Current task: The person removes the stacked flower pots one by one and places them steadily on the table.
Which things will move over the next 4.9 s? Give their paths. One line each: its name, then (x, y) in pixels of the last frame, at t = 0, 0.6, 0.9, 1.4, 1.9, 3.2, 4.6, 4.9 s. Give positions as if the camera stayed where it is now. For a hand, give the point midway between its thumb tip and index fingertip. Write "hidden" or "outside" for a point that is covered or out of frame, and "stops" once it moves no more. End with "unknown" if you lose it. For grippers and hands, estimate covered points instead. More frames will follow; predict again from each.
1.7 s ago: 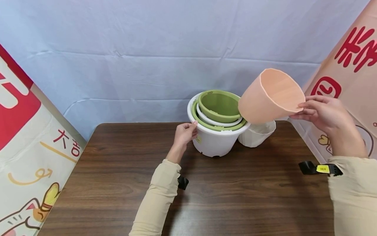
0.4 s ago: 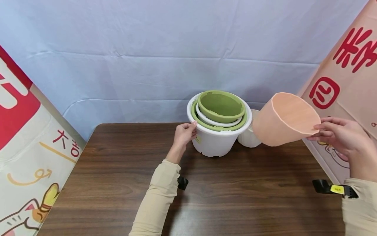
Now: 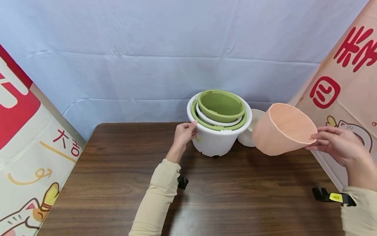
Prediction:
peach flower pot: (281, 128) (279, 139) (277, 145) (273, 155) (273, 157) (266, 159) stops

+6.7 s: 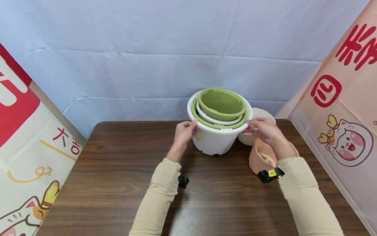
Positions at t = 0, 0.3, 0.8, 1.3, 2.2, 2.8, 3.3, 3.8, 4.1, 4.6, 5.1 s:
left hand: (201, 122) (202, 122) (201, 122) (200, 121) (191, 114) (196, 111) (204, 109) (206, 108) stops

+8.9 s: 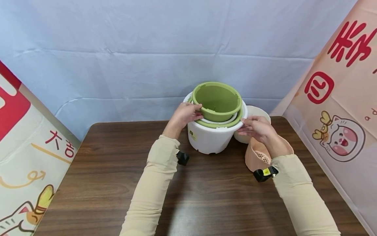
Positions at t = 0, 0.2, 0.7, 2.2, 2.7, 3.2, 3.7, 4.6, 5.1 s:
small green flower pot: (217, 102) (217, 102) (217, 101) (219, 97) (220, 93) (219, 88) (218, 83) (199, 80) (184, 81)
left hand: (206, 107) (206, 107) (206, 107) (207, 103) (206, 100) (203, 98) (200, 97) (182, 98) (168, 101)

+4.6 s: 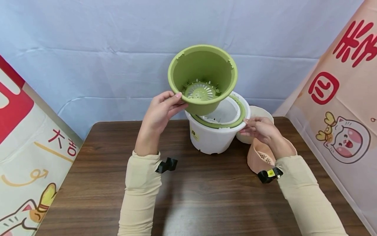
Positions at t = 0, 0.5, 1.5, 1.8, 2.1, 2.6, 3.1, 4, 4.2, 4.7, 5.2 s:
small green flower pot: (203, 79) (187, 80) (161, 92) (160, 100) (159, 110) (161, 121) (163, 125) (166, 125) (166, 125) (168, 122) (168, 120)
left hand: (185, 97) (171, 100) (150, 110) (150, 116) (151, 123) (154, 131) (157, 133) (161, 133) (161, 132) (163, 129) (165, 128)

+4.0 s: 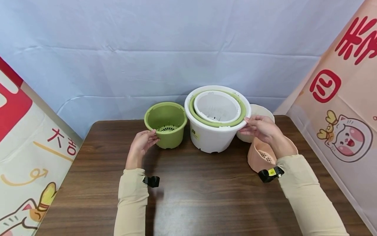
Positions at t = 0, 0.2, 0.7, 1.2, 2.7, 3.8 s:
left hand: (160, 132) (161, 131) (163, 128) (165, 127) (171, 125) (179, 120)

